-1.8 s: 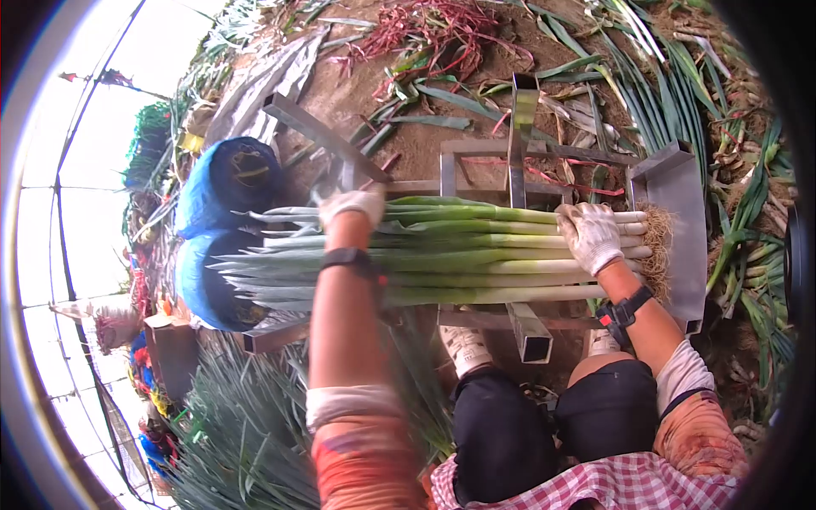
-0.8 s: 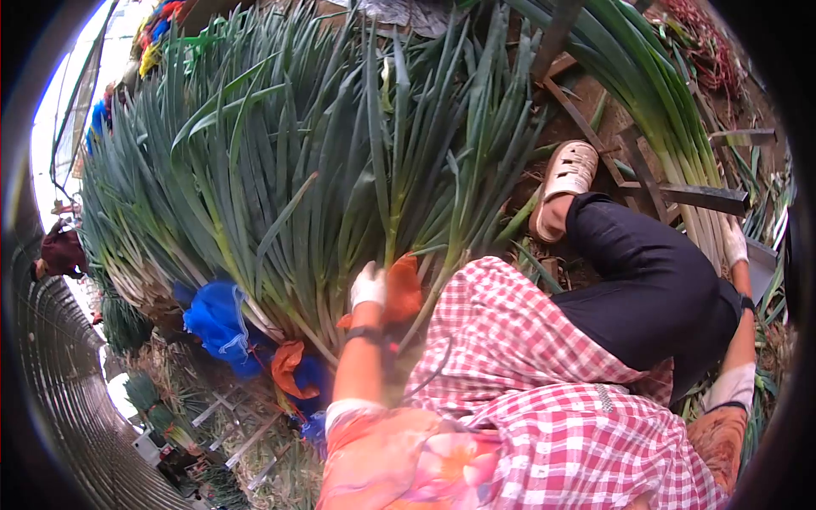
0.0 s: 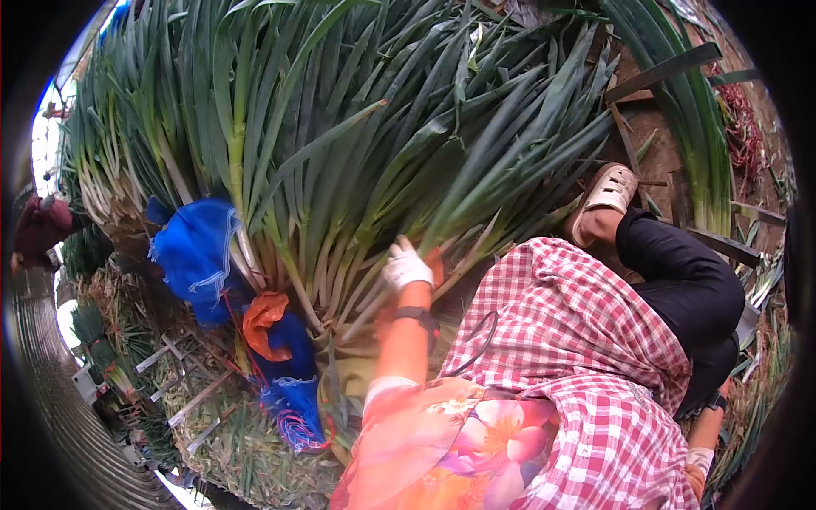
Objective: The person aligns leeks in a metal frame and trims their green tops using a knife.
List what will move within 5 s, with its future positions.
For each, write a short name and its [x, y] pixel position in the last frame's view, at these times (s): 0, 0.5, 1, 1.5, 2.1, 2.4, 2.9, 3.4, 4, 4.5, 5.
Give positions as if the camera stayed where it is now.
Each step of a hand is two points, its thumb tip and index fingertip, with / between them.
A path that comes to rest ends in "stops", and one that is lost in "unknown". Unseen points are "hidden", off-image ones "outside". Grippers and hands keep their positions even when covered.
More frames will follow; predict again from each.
bunch of thick leeks: [433, 232] [427, 234] [455, 258] [544, 219] outside [547, 19] [590, 80] [617, 19] hidden hidden [758, 178]
left hand: [422, 266]/[398, 238] [418, 258]/[405, 241] [431, 312]/[429, 288] [542, 484]/[548, 295] outside outside [565, 50]/[593, 57] outside unknown
right hand: [717, 306]/[720, 300] [715, 317]/[718, 312] [725, 326]/[727, 320] [770, 312]/[767, 279] [657, 168]/[631, 153] [673, 281]/[636, 263] [666, 278]/[638, 260] [695, 334]/[665, 294] unknown

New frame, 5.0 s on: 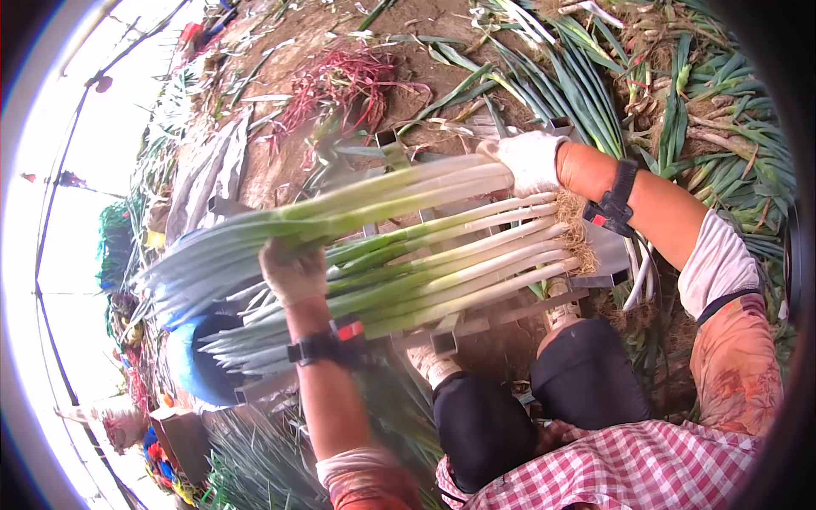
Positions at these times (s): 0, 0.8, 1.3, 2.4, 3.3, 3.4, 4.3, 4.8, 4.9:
bunch of thick leeks: [347, 210] [400, 219] [405, 222] [407, 217] [412, 217] [413, 219] [406, 218] stops
left hand: [277, 235]/[286, 219] [375, 243]/[365, 220] [389, 249]/[370, 237] [390, 228]/[376, 227] [381, 239]/[365, 220] [393, 248]/[383, 229] [408, 260]/[400, 243] [392, 250]/[388, 241] [383, 244]/[365, 225]
right hand: [514, 189]/[490, 157] [509, 194]/[505, 192] [515, 202]/[509, 197] [512, 197]/[524, 189] [538, 196]/[536, 188] [535, 200]/[533, 192] [504, 214]/[500, 212] [518, 205]/[520, 199] [519, 202]/[521, 198]

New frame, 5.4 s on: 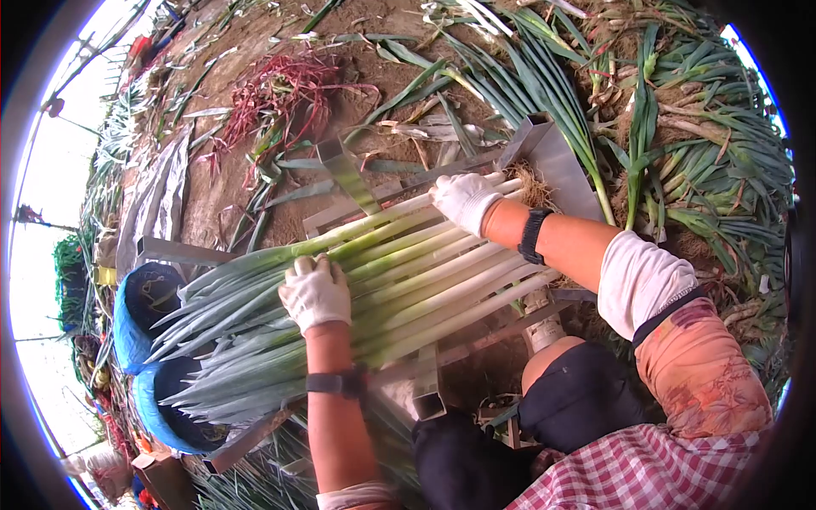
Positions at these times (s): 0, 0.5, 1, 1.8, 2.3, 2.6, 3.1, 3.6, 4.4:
left hand: [335, 268]/[321, 258] [346, 231]/[331, 228] [347, 233]/[332, 233] [336, 232]/[329, 227] [332, 233]/[324, 229] [332, 234]/[324, 229] [353, 248]/[331, 237] [351, 250]/[330, 236] [337, 260]/[308, 246]
right hand: [442, 201]/[439, 198] [432, 204]/[434, 201] [486, 218]/[479, 201] [414, 209]/[411, 202] [431, 211]/[431, 199] [436, 211]/[444, 192] [438, 213]/[446, 192] [440, 217]/[450, 200] [440, 216]/[450, 198]

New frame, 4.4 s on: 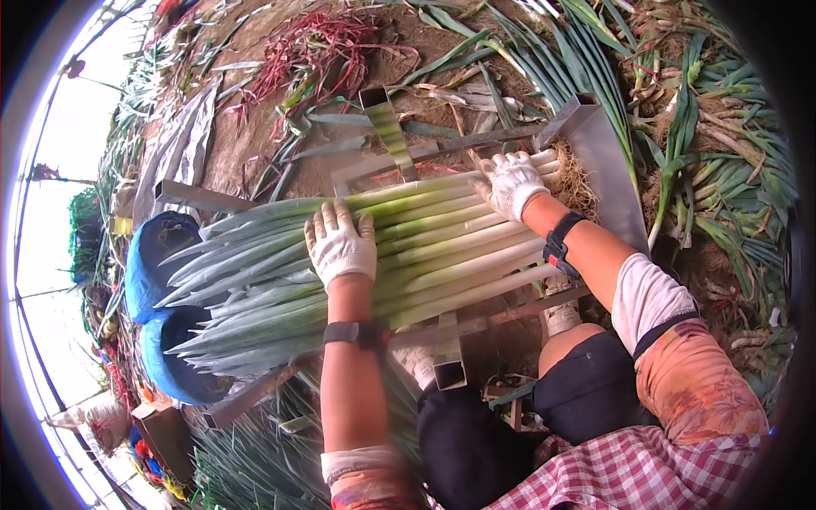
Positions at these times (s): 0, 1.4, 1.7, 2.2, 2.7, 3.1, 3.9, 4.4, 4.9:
bunch of thick leeks: [383, 205] [358, 197] stops
straight white-stemmed leek: hidden hidden hidden hidden hidden hidden [436, 439] [413, 455] outside
small curved leek: hidden hidden hidden hidden hidden hidden hidden [426, 445] [325, 494]
thin green leek: hidden hidden hidden hidden hidden hidden hidden [425, 461] outside
left hand: [365, 215]/[335, 199] [403, 258]/[379, 227] [402, 260]/[379, 228] [404, 259]/[378, 227] [380, 263]/[357, 231] [351, 506]/[342, 499] [456, 451]/[444, 450] [442, 469]/[431, 464] outside
right hand: [474, 182]/[486, 167] [466, 203]/[480, 159] [462, 237]/[476, 192] [466, 241]/[476, 193] [467, 245]/[470, 200] [484, 191]/[479, 159] [585, 186]/[581, 171] [610, 176]/[603, 162] outside

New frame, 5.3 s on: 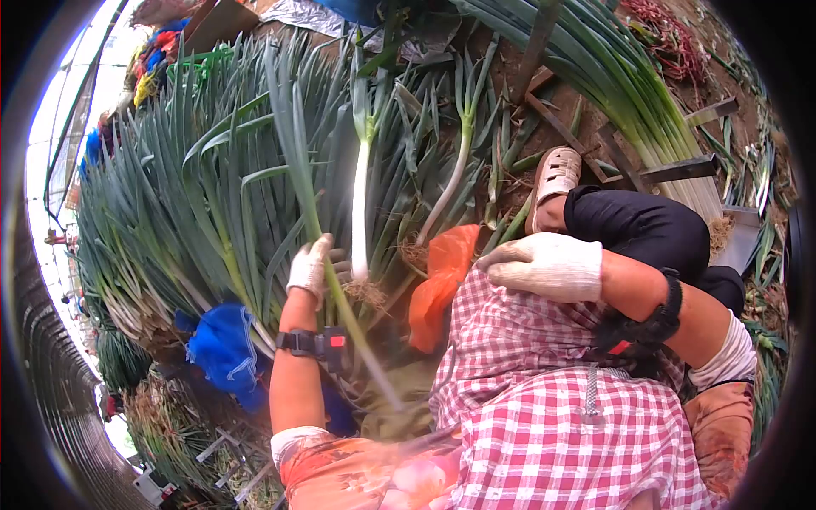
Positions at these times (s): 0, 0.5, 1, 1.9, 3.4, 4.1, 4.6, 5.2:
long leek with bent leaf: hidden hidden hidden [404, 289] [308, 55] outside [750, 104] [710, 87]
slender leek: hidden hidden hidden [395, 284] [311, 37] outside [730, 83] [704, 81]
straight white-stemmed leek: [365, 147] [365, 147] [367, 159] [359, 164] hidden hidden hidden hidden
left hand: [325, 239]/[325, 242] [373, 233]/[356, 225] [356, 252]/[339, 239] [401, 322]/[399, 299] [245, 39]/[288, 12] outside unknown
right hand: [499, 279]/[487, 271] [516, 248]/[507, 243] [520, 246]/[510, 241] [500, 245]/[501, 244] [593, 209]/[564, 171] [651, 261]/[653, 170] [765, 252]/[780, 209] [748, 197]/[752, 170]

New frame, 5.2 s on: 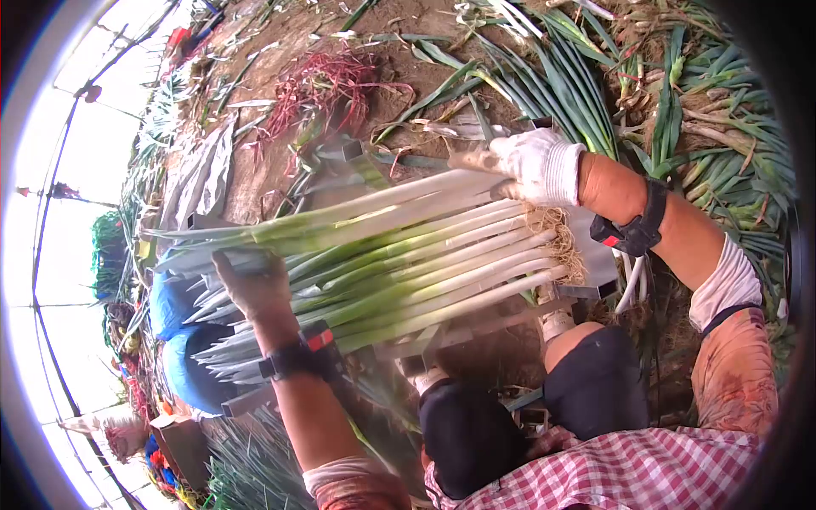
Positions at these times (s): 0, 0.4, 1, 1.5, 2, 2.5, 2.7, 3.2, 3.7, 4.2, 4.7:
long leek with bent leaf: [319, 235] [328, 229] [349, 267] [357, 281] [340, 288] [348, 181] [361, 200] [390, 210] stops
slender leek: [319, 218] [328, 213] [349, 240] [612, 27] [657, 130] stops
left hand: [215, 255]/[234, 236] [239, 251]/[249, 232] [273, 267]/[283, 257] [272, 291]/[283, 274] [220, 296]/[219, 272] [356, 230]/[341, 210] [385, 221]/[369, 208] [385, 229]/[375, 221] [387, 229]/[375, 220] [376, 226]/[361, 207] [370, 224]/[359, 205]
right hand: [497, 192]/[456, 157] [487, 184]/[451, 155] [488, 219]/[481, 205] [650, 97]/[647, 90] [520, 246]/[511, 187] [387, 176]/[377, 163] [399, 196]/[380, 185] [422, 203]/[416, 195] [419, 209]/[420, 199] [479, 185]/[478, 184] [468, 181]/[481, 186]

